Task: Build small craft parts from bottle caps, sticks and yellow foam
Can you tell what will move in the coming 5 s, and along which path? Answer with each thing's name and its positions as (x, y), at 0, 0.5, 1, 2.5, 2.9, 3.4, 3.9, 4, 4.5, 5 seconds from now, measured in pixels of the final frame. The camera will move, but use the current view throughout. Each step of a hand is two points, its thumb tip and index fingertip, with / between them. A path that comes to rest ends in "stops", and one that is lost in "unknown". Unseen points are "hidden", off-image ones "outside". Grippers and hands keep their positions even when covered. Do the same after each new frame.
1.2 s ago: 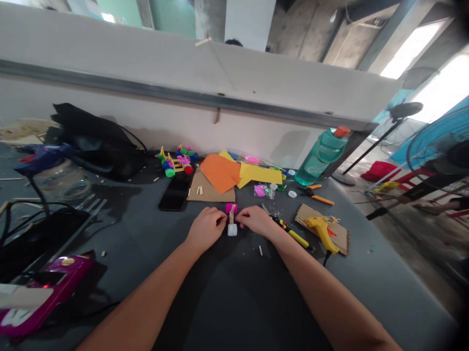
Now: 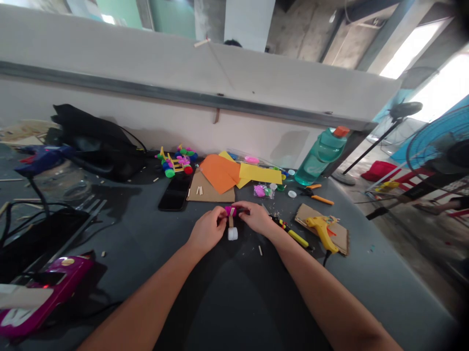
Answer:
left hand: (224, 220)/(228, 217) (223, 218)/(228, 212) (222, 219)/(225, 218) (225, 225)/(230, 226) (225, 236)/(227, 243) (226, 234)/(232, 238) (229, 233)/(231, 238) stops
right hand: (241, 215)/(232, 206) (239, 219)/(238, 211) (242, 215)/(234, 211) (245, 217)/(238, 210) (239, 239)/(245, 233) (235, 243)/(243, 240) (240, 239)/(245, 240) (240, 240)/(244, 240) (238, 240)/(243, 241) (236, 241)/(243, 239)

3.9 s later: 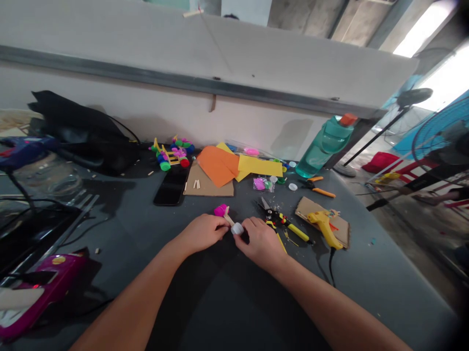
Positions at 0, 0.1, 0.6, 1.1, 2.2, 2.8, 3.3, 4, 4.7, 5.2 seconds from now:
left hand: (227, 229)/(230, 233) (228, 227)/(228, 234) (229, 226)/(230, 233) (228, 229)/(229, 235) (233, 228)/(232, 227) (234, 227)/(232, 227) (234, 227)/(232, 227) (228, 223)/(232, 210) (228, 224)/(232, 209) (227, 219)/(231, 210)
right hand: (239, 234)/(243, 234) (238, 235)/(243, 234) (236, 235)/(241, 236) (234, 236)/(241, 234) (241, 232)/(237, 225) (240, 231)/(237, 224) (240, 231)/(237, 225) (246, 224)/(240, 215) (248, 222)/(241, 210) (243, 214)/(239, 205)

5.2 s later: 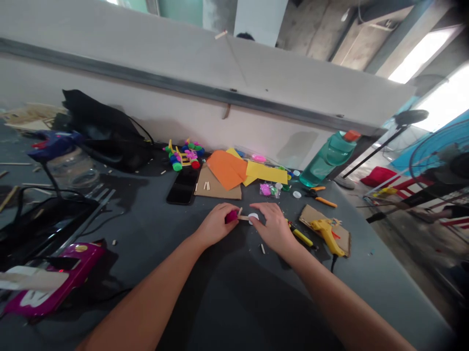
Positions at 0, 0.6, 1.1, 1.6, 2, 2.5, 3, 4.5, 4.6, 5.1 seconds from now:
pink and white bottle caps joined by a stick: (243, 217) (243, 218) (243, 207) (240, 200) stops
left hand: (237, 220)/(241, 212) (236, 223)/(240, 210) (225, 212)/(230, 202) (224, 211)/(229, 199) (224, 211)/(230, 199) (223, 208)/(227, 202) (217, 205)/(219, 200) (227, 206)/(228, 195) stops
right hand: (253, 216)/(249, 207) (249, 207)/(247, 205) (253, 211)/(250, 205) (259, 206)/(250, 196) (258, 208)/(251, 201) (263, 205)/(255, 196) (258, 206)/(252, 199) stops

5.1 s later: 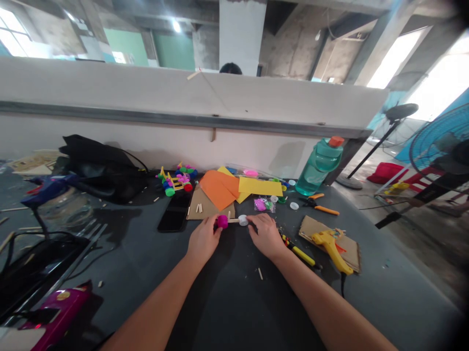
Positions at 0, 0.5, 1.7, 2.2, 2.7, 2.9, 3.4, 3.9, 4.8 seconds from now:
left hand: (220, 228)/(220, 216) (213, 224)/(215, 216) (237, 238)/(229, 247) stops
right hand: (251, 226)/(246, 220) (254, 223)/(248, 217) (291, 199)/(285, 198) (275, 188)/(276, 185) (276, 186)/(277, 183) (269, 183)/(271, 180) (264, 182)/(261, 182) (260, 184)/(259, 182) (258, 184)/(258, 183)

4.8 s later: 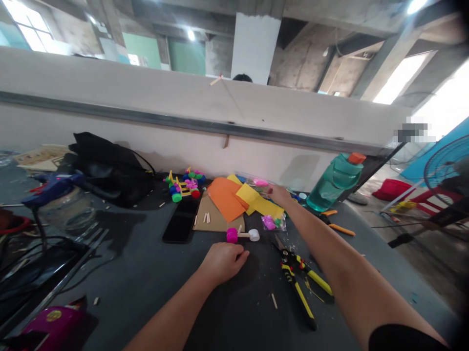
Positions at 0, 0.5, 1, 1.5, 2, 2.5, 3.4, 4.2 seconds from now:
pair of wooden chopsticks: (259, 189) (268, 188) (313, 191) (297, 315) (307, 300) (307, 297) outside outside
clear plastic chopstick wrapper: (259, 189) (268, 188) (311, 191) (294, 319) (305, 304) (304, 302) (314, 299) (285, 326)
left hand: (248, 252)/(238, 262) (247, 252)/(238, 262) (248, 253)/(239, 262) (301, 297)/(300, 314) (310, 310)/(303, 334) (310, 307)/(301, 329) (300, 301)/(300, 316) outside
right hand: (269, 195)/(268, 193) (279, 188)/(280, 188) (346, 188)/(340, 194) (332, 263)/(329, 273) (316, 282)/(306, 297) (315, 290)/(301, 283) (333, 287)/(321, 288) outside/(300, 342)

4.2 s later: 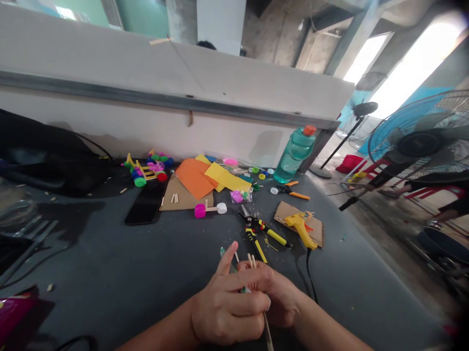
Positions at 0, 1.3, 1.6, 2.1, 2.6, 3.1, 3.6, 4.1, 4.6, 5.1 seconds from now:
pair of wooden chopsticks: (262, 307) (274, 287) (277, 286) (292, 273) (263, 244) (250, 236) (261, 245) (252, 234) (249, 235) (258, 260)
clear plastic chopstick wrapper: (234, 271) (249, 237) (261, 249) (259, 230) (236, 232) (232, 233) (233, 235) (233, 235) (235, 238) (236, 238)
left hand: (253, 309)/(260, 328) (238, 245)/(241, 256) (250, 255)/(251, 269) (239, 236)/(247, 235) (238, 229)/(235, 237) (230, 235)/(230, 238) (228, 245)/(235, 240) (231, 235)/(233, 235) (230, 241)/(237, 239) (231, 236)/(230, 235)
right hand: (243, 285)/(244, 279) (258, 252)/(256, 236) (261, 245)/(259, 246) (279, 240)/(274, 237) (241, 243)/(233, 244) (237, 231)/(234, 236) (236, 234)/(236, 234) (238, 238)/(233, 237) (243, 246)/(237, 248) (238, 244)/(236, 241)

